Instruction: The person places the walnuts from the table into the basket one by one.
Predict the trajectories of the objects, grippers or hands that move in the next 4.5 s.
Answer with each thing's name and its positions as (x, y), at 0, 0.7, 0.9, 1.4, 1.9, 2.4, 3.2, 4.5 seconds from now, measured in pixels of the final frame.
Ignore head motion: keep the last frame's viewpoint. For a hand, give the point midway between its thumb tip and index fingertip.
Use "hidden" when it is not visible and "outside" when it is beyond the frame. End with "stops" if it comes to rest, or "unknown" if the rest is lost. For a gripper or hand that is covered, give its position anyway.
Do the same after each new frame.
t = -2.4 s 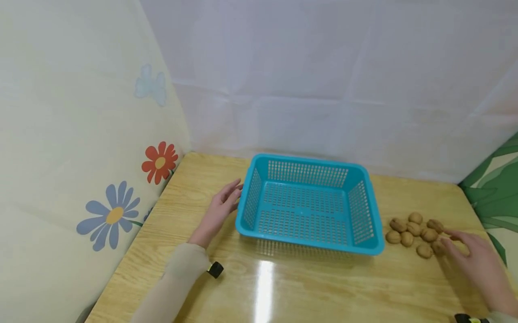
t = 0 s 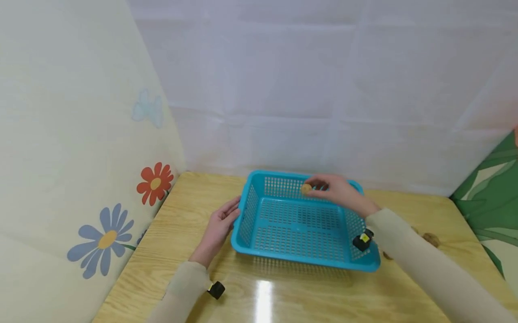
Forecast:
brown walnut: (306, 189) (267, 204) (268, 204) (276, 203) stops
brown walnut: (431, 240) (431, 240) (431, 240) (431, 240) (431, 240) (431, 240) (431, 240) (428, 226)
right hand: (296, 190) (256, 203) (258, 202) (273, 196) (313, 193) (369, 208) (425, 232) (418, 224)

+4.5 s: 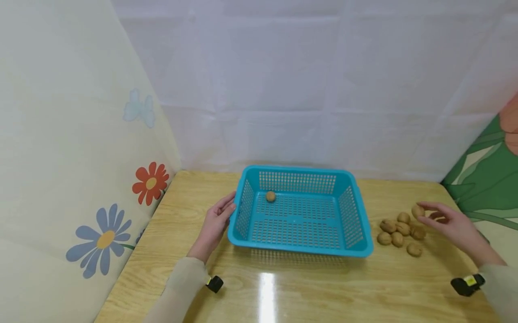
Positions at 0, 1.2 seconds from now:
brown walnut: (418, 212) (318, 180)
right hand: (409, 211) (310, 181)

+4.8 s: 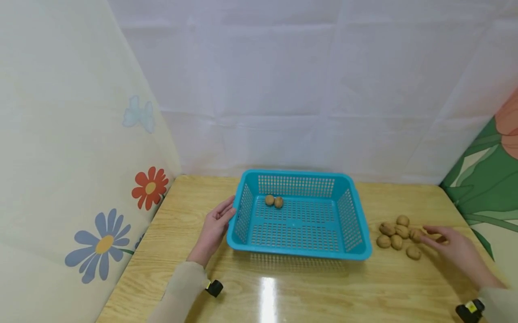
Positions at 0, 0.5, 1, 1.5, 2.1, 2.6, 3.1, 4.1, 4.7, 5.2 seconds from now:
brown walnut: (416, 235) (417, 236) (417, 225) (398, 215) (359, 197) (324, 188) (298, 193) (288, 202) stops
right hand: (412, 231) (405, 231) (410, 224) (390, 212) (351, 194) (315, 187) (288, 192) (284, 197) (304, 187) (342, 194)

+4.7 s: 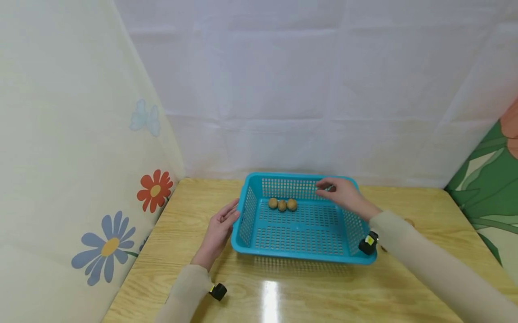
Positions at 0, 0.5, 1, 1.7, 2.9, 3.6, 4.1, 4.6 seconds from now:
brown walnut: (419, 257) (419, 257) (419, 257) (418, 255) (405, 238) (372, 211) (338, 195) (312, 192)
right hand: (308, 190) (346, 197) (379, 215) (411, 255) (399, 238) (363, 210) (328, 196) (302, 193)

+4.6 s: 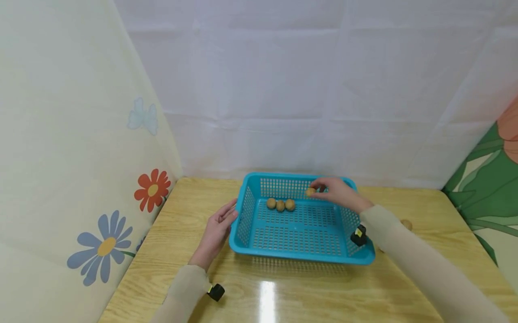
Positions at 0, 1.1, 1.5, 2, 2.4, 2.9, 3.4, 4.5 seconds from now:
brown walnut: (311, 192) (300, 206) stops
right hand: (301, 193) (293, 202) (306, 197) (342, 204) (374, 212) (392, 220) (395, 221) (402, 222)

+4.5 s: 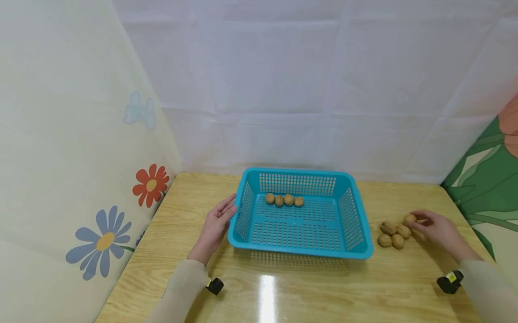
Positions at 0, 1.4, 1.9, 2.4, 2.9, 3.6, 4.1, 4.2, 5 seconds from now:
brown walnut: (410, 220) (369, 188) (339, 185) (318, 184) (309, 194) (308, 200) (312, 201) stops
right hand: (401, 217) (358, 187) (330, 185) (308, 184) (299, 195) (298, 199) (304, 192) (308, 191) (366, 207)

